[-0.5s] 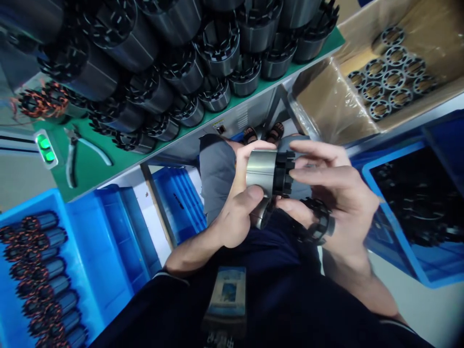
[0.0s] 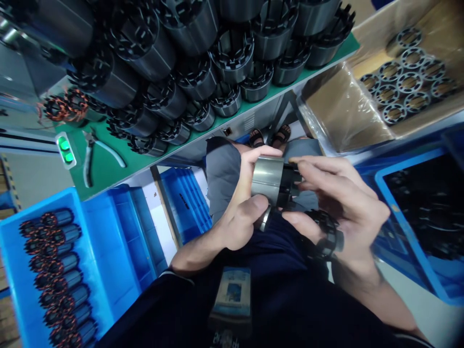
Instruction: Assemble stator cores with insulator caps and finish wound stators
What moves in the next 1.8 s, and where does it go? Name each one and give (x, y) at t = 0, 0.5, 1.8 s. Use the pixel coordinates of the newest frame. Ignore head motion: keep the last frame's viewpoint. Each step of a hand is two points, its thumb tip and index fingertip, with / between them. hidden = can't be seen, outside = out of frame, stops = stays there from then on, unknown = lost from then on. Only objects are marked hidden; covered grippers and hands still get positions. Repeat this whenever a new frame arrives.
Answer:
silver stator core: (267, 180) (271, 174) (249, 153)
silver stator core: (264, 218) (271, 217) (261, 197)
black plastic insulator cap: (289, 185) (287, 174) (268, 153)
black plastic insulator cap: (322, 235) (324, 216) (279, 200)
left hand: (273, 185)/(277, 152) (274, 169)/(281, 152) (258, 142)/(272, 168)
right hand: (276, 213)/(303, 163) (293, 193)/(299, 143) (273, 228)/(285, 207)

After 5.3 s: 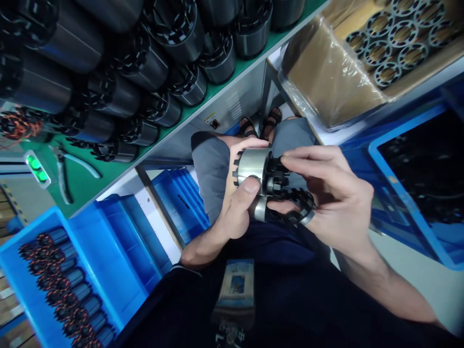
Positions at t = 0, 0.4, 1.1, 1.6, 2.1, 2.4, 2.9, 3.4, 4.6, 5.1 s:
silver stator core: (253, 169) (250, 171) (255, 168) (253, 171) (259, 179) (245, 169) hidden hidden hidden hidden
black plastic insulator cap: (277, 176) (276, 176) (274, 174) (276, 175) (280, 183) (262, 170) hidden hidden hidden hidden
black plastic insulator cap: (299, 208) (294, 206) (303, 213) (308, 219) (314, 213) (326, 205) (272, 180) (262, 190) (256, 191) (256, 192)
left hand: (250, 179)/(255, 151) (230, 178)/(256, 163) (245, 167)/(263, 147) (247, 168)/(268, 149) (257, 189)/(273, 156) (216, 179)/(263, 164) unknown
right hand: (264, 207)/(283, 161) (268, 203)/(296, 157) (260, 202)/(275, 156) (266, 205)/(288, 156) (271, 208)/(290, 168) (289, 189)/(278, 157) (280, 204)/(281, 163) (257, 217)/(262, 188) (249, 214)/(261, 170) (247, 215)/(255, 169)

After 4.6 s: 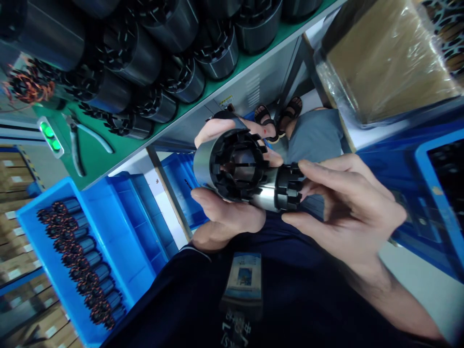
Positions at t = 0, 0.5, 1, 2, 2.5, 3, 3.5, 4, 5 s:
silver stator core: hidden hidden (262, 147) (232, 148) hidden hidden hidden hidden hidden
black plastic insulator cap: hidden hidden (284, 148) (265, 145) hidden hidden hidden hidden hidden
black plastic insulator cap: (290, 187) (291, 187) (302, 190) hidden hidden hidden hidden hidden hidden

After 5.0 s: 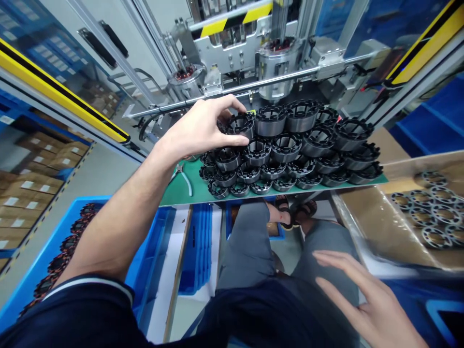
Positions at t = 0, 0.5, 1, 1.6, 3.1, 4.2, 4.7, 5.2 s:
stator core with black caps: (239, 127) (289, 115) hidden hidden hidden hidden hidden hidden
silver stator core: hidden hidden hidden hidden (334, 308) hidden (307, 252) (313, 263)
silver stator core: hidden hidden hidden hidden (310, 334) hidden (304, 295) (306, 304)
black plastic insulator cap: hidden hidden hidden hidden hidden (333, 273) (333, 270) (340, 281)
left hand: (249, 145)/(244, 117) (277, 209)/(299, 178) outside (411, 209)/(410, 198) outside/(354, 301) unknown

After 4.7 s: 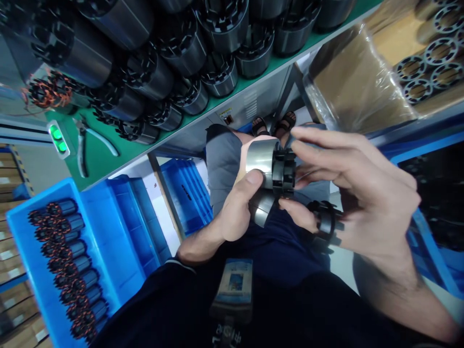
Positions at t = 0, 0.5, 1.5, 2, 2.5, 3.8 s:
silver stator core: (262, 163) (266, 172) (235, 145) (237, 146) (240, 146) (298, 188)
silver stator core: (262, 208) (261, 217) (254, 189) (255, 191) (256, 194) (295, 217)
black plastic insulator cap: (285, 170) (289, 180) (253, 141) (257, 142) (262, 144) hidden
black plastic insulator cap: (323, 226) (333, 225) (278, 191) (302, 211) (279, 193) hidden
left hand: (241, 166)/(265, 170) (249, 176)/(271, 161) (212, 141)/(271, 158) unknown
right hand: (281, 202)/(292, 146) (286, 208)/(305, 158) (269, 213)/(281, 172) (298, 198)/(297, 177) (272, 219)/(289, 173) (399, 209)/(390, 194)

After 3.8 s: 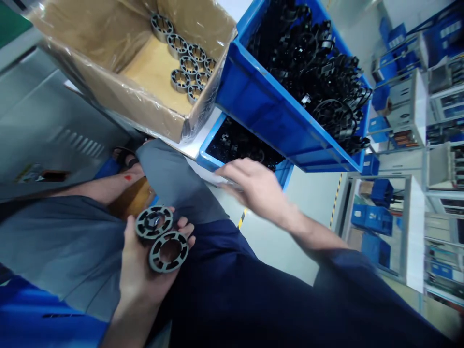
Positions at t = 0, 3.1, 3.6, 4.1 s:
silver stator core: (154, 222) outside outside hidden
silver stator core: (169, 251) outside outside hidden
black plastic insulator cap: hidden (61, 333) (98, 283) outside
left hand: (140, 210)/(171, 211) outside unknown
right hand: (220, 188)/(215, 178) (60, 321)/outside (103, 277)/(79, 274) (45, 342)/outside

